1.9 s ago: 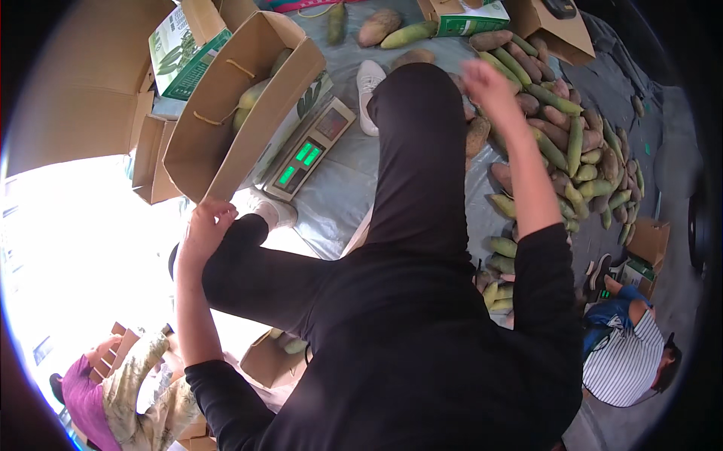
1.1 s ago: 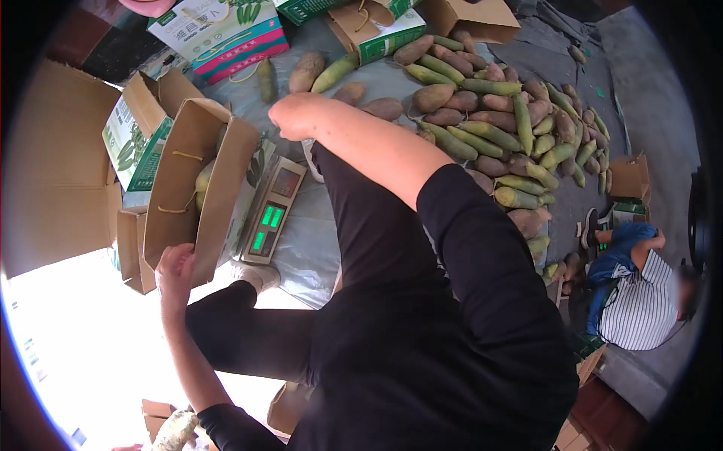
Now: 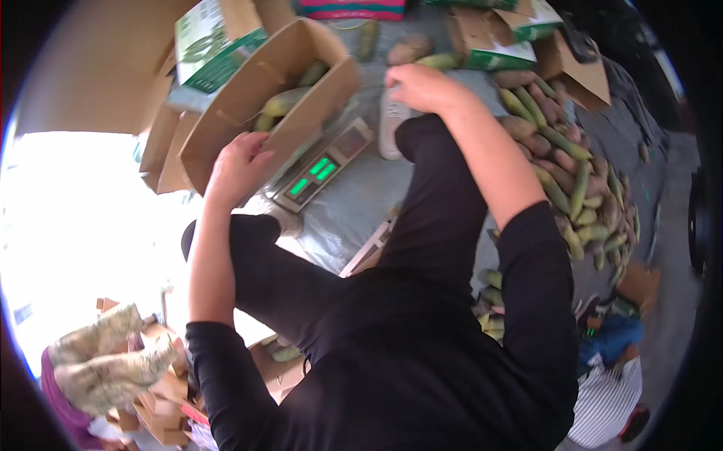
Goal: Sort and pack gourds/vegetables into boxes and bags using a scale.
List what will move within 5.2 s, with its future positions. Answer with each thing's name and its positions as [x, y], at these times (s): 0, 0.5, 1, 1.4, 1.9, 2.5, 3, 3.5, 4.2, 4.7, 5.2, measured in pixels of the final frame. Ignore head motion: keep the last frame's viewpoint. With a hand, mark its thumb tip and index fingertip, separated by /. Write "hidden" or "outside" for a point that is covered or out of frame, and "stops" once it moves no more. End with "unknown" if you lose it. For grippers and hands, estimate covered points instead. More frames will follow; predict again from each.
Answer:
reddish-brown radish: hidden [474, 205] [474, 205] [483, 186] [491, 164] [310, 31] [238, 137] [238, 137] [238, 137] [238, 137] [230, 134]
left hand: [267, 155]/[265, 138] [256, 163]/[257, 148] [260, 164]/[259, 151] [261, 173]/[257, 165] [246, 182]/[239, 181] [244, 184]/[237, 183] [241, 186]/[236, 178] [249, 175]/[246, 157] [267, 162]/[262, 145] [275, 156]/[269, 149] [253, 159]/[253, 155]
right hand: [393, 97]/[390, 85] [437, 60]/[431, 51] [469, 202]/[473, 206] [450, 203]/[459, 205] [473, 182]/[479, 172] [299, 43]/[308, 14] [345, 48]/[345, 36] [380, 57]/[380, 48] [367, 69]/[370, 60] [353, 71]/[355, 61] [361, 69]/[362, 62]

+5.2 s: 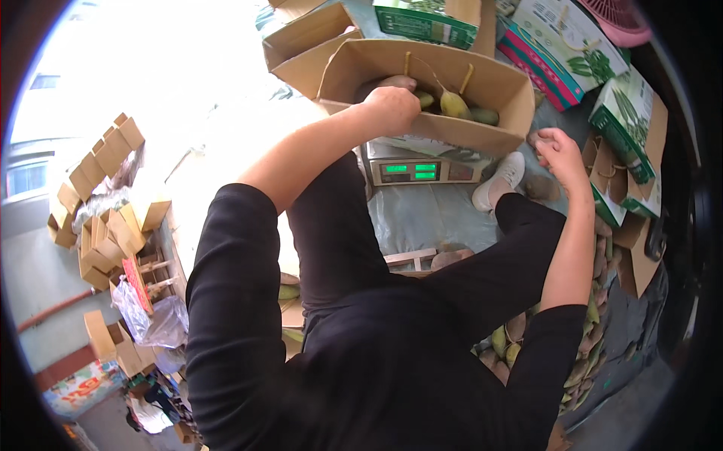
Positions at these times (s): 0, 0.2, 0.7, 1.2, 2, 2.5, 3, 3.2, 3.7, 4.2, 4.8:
open carton with rope handles, filled with green radishes: [427, 99] [411, 107] [290, 112] [250, 204] [260, 232] stops
reddish-brown radish: [396, 85] [386, 85] [269, 113] [235, 217] [243, 217] [244, 222] hidden hidden hidden hidden hidden
left hand: [403, 124]/[403, 119] [369, 122]/[372, 116] [271, 117]/[275, 118] [240, 243]/[242, 242] [263, 261]/[270, 257] [255, 260]/[258, 252] [339, 128]/[348, 109] [386, 132]/[394, 117] [391, 125]/[394, 111] [393, 121]/[394, 110] [387, 120]/[388, 110]
right hand: [538, 144]/[539, 136] [537, 139]/[538, 132] [533, 133]/[533, 126] [520, 137]/[523, 130] [513, 142]/[515, 133] [497, 148]/[502, 139] [511, 151]/[517, 140] [514, 153]/[520, 142] [576, 144]/[574, 128] [636, 183]/[637, 183] [637, 165]/[637, 168]

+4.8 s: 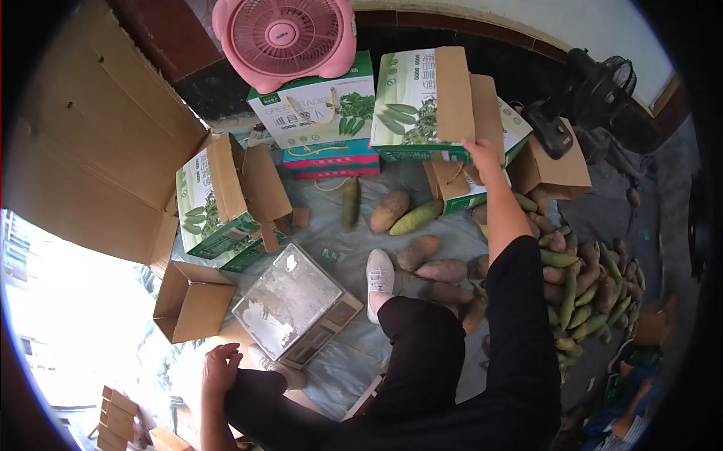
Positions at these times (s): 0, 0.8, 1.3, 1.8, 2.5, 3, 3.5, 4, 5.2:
green and white carton with yellow rope handles: [435, 104] [438, 210] [312, 225] [266, 318] [253, 315] stops
long brown radish: [450, 294] [450, 294] [450, 294] [450, 294] [450, 294] [450, 294] [450, 294] [429, 307] [444, 338]
left hand: [240, 357]/[237, 347] [231, 369]/[227, 358] [222, 379]/[218, 370] [223, 382]/[217, 369] [224, 382]/[219, 372] [218, 375]/[217, 366] [216, 372]/[215, 363] [215, 373]/[214, 366] [235, 373]/[231, 360]
right hand: [461, 141]/[466, 141] [444, 215]/[440, 210] [363, 279]/[369, 274] [320, 303]/[319, 301] [296, 305]/[294, 300] [425, 282]/[424, 268] [449, 344]/[449, 340] [446, 323]/[449, 303] [435, 351]/[445, 343]

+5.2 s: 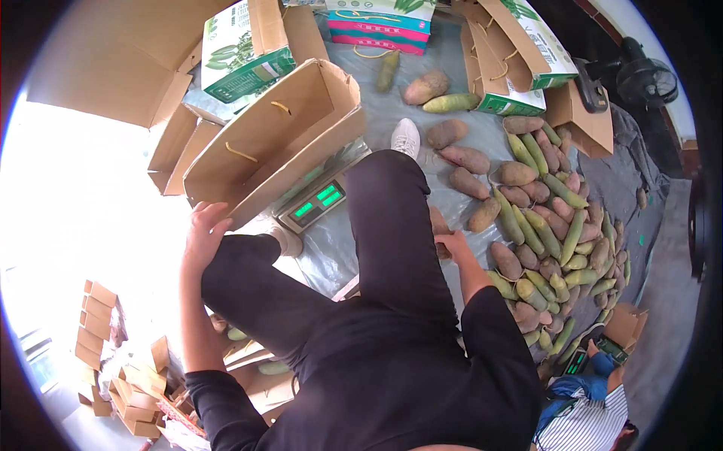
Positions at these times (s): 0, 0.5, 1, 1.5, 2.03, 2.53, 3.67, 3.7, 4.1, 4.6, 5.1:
long brown radish: [439, 231] [419, 132] [258, 149] hidden hidden hidden [303, 134] stops
yellowish-brown radish: [483, 214] [483, 214] [483, 214] [483, 214] [483, 214] [472, 205] [438, 176] [438, 169] [289, 104] [233, 195] [254, 190]
left hand: [225, 221]/[223, 206] [232, 229]/[228, 223] [225, 237]/[222, 230] [223, 234]/[221, 225] [224, 230]/[220, 223] [220, 231]/[216, 228] [232, 232]/[226, 225] [231, 234]/[226, 226] [230, 233]/[226, 224] [229, 233]/[224, 227] [228, 238]/[223, 231]
right hand: [433, 239]/[442, 236] [429, 153]/[440, 122] [281, 158]/[265, 123] [286, 140]/[275, 132] [452, 188]/[459, 181] [456, 212]/[474, 213] [440, 188]/[443, 182] [440, 179]/[443, 171] [314, 140]/[309, 87] [228, 184]/[220, 175] [382, 142]/[380, 132]

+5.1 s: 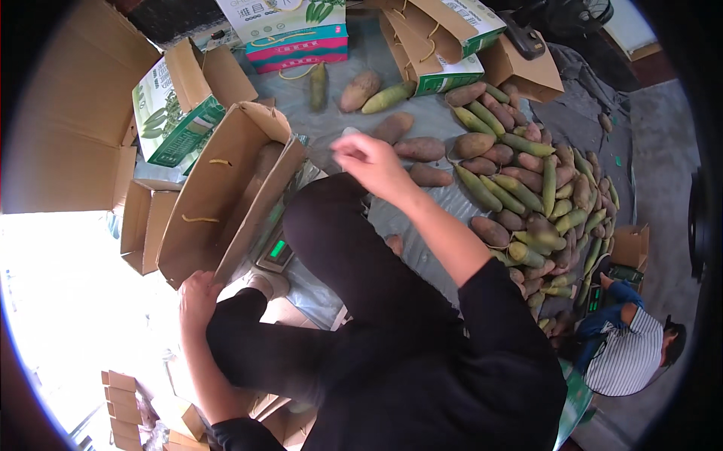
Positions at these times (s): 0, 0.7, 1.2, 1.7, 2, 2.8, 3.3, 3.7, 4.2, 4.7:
yellowish-brown radish: [233, 235] [258, 222] stops
left hand: [219, 289]/[213, 283] [217, 299]/[214, 289] [218, 298]/[216, 285] [220, 298]/[216, 288] [222, 295]/[218, 287] [223, 296]/[219, 288] [222, 302]/[214, 295] stops
right hand: [341, 158]/[336, 148] [401, 200]/[397, 197] [394, 184]/[392, 174] [397, 112]/[400, 90] [390, 118]/[392, 95] [386, 120]/[388, 98] [384, 106]/[393, 88] [372, 105]/[380, 84] [370, 113]/[378, 93] [375, 115]/[379, 93]

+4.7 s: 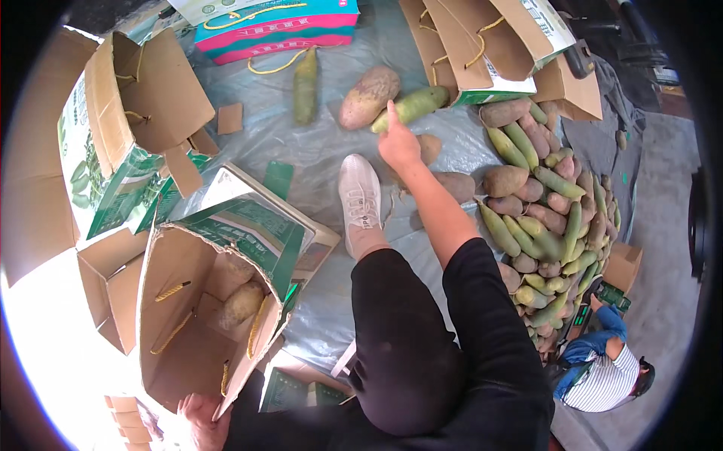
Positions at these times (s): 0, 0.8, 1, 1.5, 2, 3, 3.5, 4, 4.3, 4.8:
large plump pink-brown radish: [369, 97] [369, 97] [367, 98] [367, 101] [369, 108] [366, 110] [369, 109] [370, 115] stops
right hand: [386, 136]/[394, 102] [400, 116]/[397, 86] [403, 95]/[386, 67] [399, 109]/[391, 80] [401, 117]/[391, 88] [398, 105]/[388, 93] [385, 105]/[386, 82] [389, 118]/[389, 89] stops

